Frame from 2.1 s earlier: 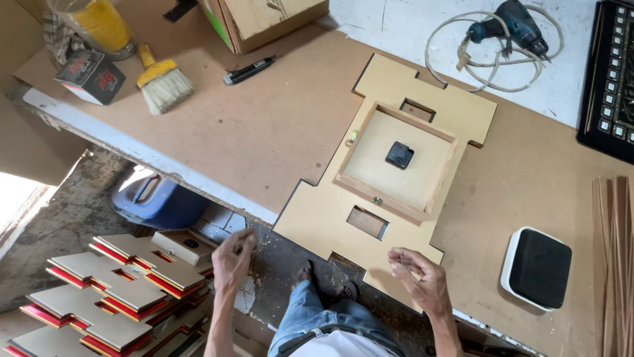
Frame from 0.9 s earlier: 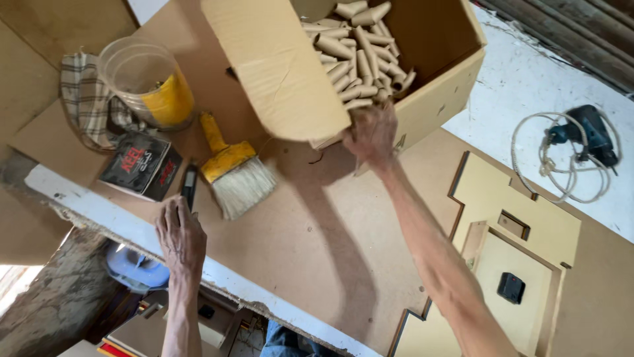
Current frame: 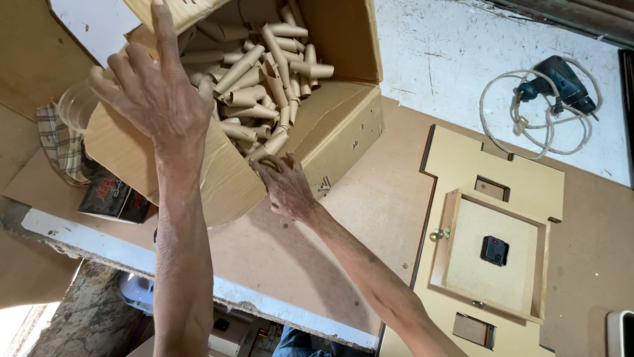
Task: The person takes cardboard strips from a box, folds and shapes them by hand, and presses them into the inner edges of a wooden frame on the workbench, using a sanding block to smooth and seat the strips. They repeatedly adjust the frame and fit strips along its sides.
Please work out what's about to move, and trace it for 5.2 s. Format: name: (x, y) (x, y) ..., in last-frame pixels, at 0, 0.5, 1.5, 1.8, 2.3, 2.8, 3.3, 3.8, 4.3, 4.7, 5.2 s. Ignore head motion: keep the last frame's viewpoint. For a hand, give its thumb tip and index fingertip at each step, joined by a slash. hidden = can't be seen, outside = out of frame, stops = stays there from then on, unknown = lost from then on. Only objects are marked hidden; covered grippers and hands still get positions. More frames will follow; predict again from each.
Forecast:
open cardboard box: (263, 94) (293, 94) (281, 93) (281, 93) (281, 93) (281, 93) hidden hidden hidden hidden hidden
black sponge block in white tray: (622, 334) (622, 334) (622, 334) (622, 334) (622, 334) (622, 334) (633, 349) outside outside stops
curled brown paper strip: hidden hidden (311, 143) (318, 135) (406, 224) (484, 323) (530, 352) outside outside outside outside
curled brown paper strip: hidden hidden hidden (304, 157) (309, 198) (309, 198) hidden hidden hidden hidden hidden
left hand: (174, 80)/(151, 18) (215, 128)/(220, 96) (311, 316)/(311, 299) (300, 311)/(301, 296) (342, 228)/(332, 211) (479, 339)/(473, 326) outside/(527, 356) outside outside outside outside/(622, 333)
right hand: (268, 202)/(250, 159) (283, 212)/(293, 171) (297, 145)/(303, 123) (318, 147)/(325, 132) (411, 236)/(408, 215) outside/(496, 324) outside outside outside outside outside

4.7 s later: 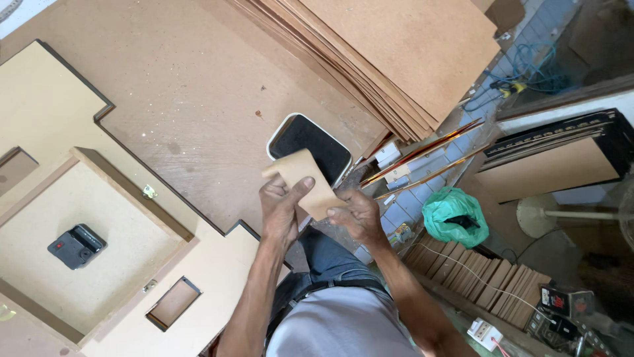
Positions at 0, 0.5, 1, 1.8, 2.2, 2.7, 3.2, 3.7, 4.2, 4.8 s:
curled brown paper strip: (305, 181) (299, 145) (295, 142) (279, 133) (285, 135) (289, 133) (289, 132) (289, 133) (324, 158) (345, 177)
left hand: (308, 182)/(306, 172) (295, 140)/(271, 114) (297, 141)/(271, 114) (330, 164)/(330, 143) (338, 202)/(330, 153) (336, 193)/(311, 138) (342, 195)/(325, 144) (345, 198)/(324, 140) (336, 200)/(320, 139) (336, 199)/(319, 141)
right hand: (332, 210)/(331, 202) (319, 165)/(335, 147) (316, 196)/(318, 155) (314, 206)/(318, 165) (338, 195)/(336, 179) (332, 169)/(342, 153) (332, 167)/(340, 162) (331, 165)/(335, 164) (352, 185)/(354, 179) (386, 211)/(387, 210)

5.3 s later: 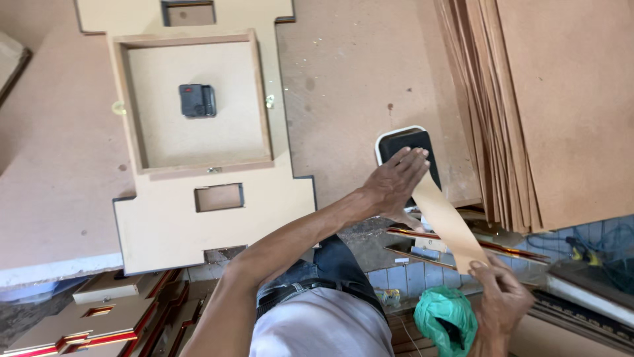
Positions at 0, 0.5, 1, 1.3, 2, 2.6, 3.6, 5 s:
curled brown paper strip: (446, 220) (338, 256) (238, 174) (237, 173) (240, 170) (236, 171) (215, 174) (233, 167)
left hand: (418, 232)/(423, 161) (305, 257)/(322, 244) (185, 178)/(175, 175) (183, 177)/(175, 175) (179, 171)/(171, 167) (177, 172)/(168, 169) (177, 171)/(169, 166) (214, 170)/(208, 158)
right hand: (477, 266)/(478, 266) (360, 270)/(368, 259) (297, 167)/(303, 164) (295, 167)/(303, 164) (302, 166)/(307, 161) (301, 162)/(304, 159) (182, 170)/(173, 135) (253, 166)/(259, 154)

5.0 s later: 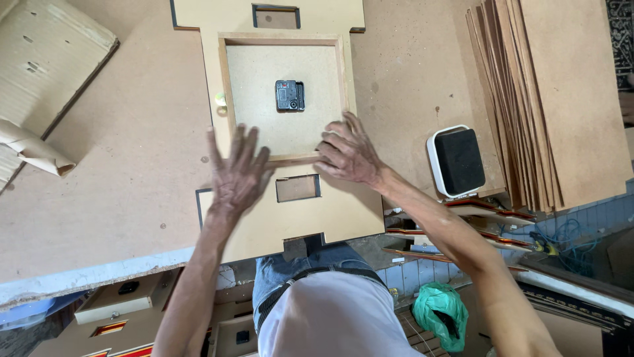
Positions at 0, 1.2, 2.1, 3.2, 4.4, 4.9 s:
curled brown paper strip: (293, 163) (293, 164) (277, 170) (277, 167) (291, 157) (289, 158)
left hand: (273, 166)/(267, 154) (260, 196)/(244, 168) (337, 163)/(330, 156) (335, 137)/(331, 140) (243, 167)/(245, 152) (240, 167)/(241, 151)
right hand: (313, 162)/(321, 151) (324, 196)/(320, 169) (340, 182)/(341, 168) (324, 168)/(336, 159) (336, 155)/(340, 146) (333, 153)/(340, 144)

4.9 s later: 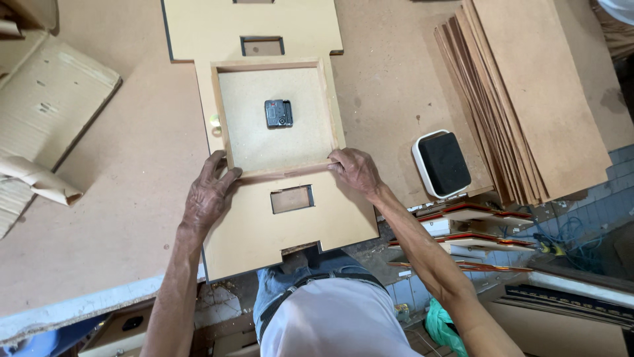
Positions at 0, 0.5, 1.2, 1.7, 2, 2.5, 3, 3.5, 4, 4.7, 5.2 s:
wooden clock frame: (278, 118) (272, 123) (249, 140) (246, 142) (234, 153) (246, 176) stops
curled brown paper strip: (284, 174) (278, 178) (230, 188) (222, 189) (220, 215) (190, 220) (181, 192) (181, 192) (181, 192) hidden hidden
curled brown paper strip: (42, 179) (42, 179) (42, 179) (42, 179) (42, 179) (42, 179) (42, 179) (2, 164) (311, 170) (411, 199) (422, 160)
left hand: (238, 185)/(239, 171) (235, 180)/(230, 164) (57, 155)/(37, 135) (52, 147)/(23, 132) (213, 181)/(181, 155) (183, 162)/(168, 115) (149, 151)/(127, 135) (19, 188)/outside (314, 202)/(302, 184) (424, 208)/(406, 179) (425, 160)/(423, 139)
right hand: (326, 165)/(331, 156) (321, 172)/(325, 167) (283, 205)/(284, 196) (277, 212)/(279, 202) (250, 246)/(257, 227) (222, 287)/(217, 251) (372, 229)/(369, 217) (328, 235)/(323, 222) (319, 226)/(326, 193) (407, 229)/(403, 226) (439, 181)/(434, 178)

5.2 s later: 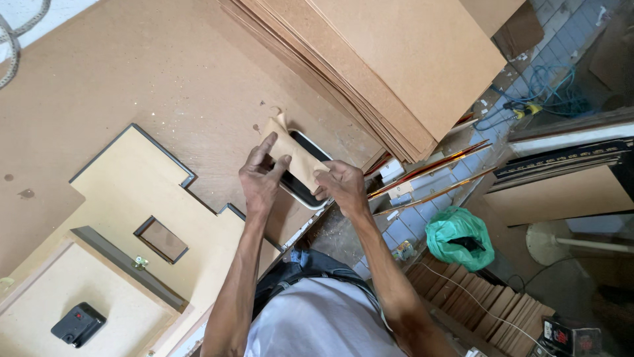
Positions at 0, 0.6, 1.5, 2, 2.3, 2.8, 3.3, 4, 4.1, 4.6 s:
curled brown paper strip: (293, 157) (286, 149) (278, 149) (280, 150) (279, 151) (278, 149) (288, 153) (331, 192) (333, 194) (349, 206)
left hand: (289, 161)/(275, 139) (305, 174)/(282, 145) (242, 126)/(211, 104) (326, 219)/(314, 164) (328, 213)/(326, 170) (330, 211)/(312, 156) (328, 209)/(311, 157) (324, 203)/(322, 163) (321, 206)/(313, 155) (312, 194)/(312, 150)
right hand: (316, 175)/(314, 169) (306, 200)/(311, 174) (291, 220)/(303, 174) (335, 200)/(326, 185) (329, 186)/(330, 171) (319, 183)/(328, 178) (329, 187)/(334, 185) (364, 220)/(366, 219) (364, 221)/(365, 221) (376, 226)/(376, 225)

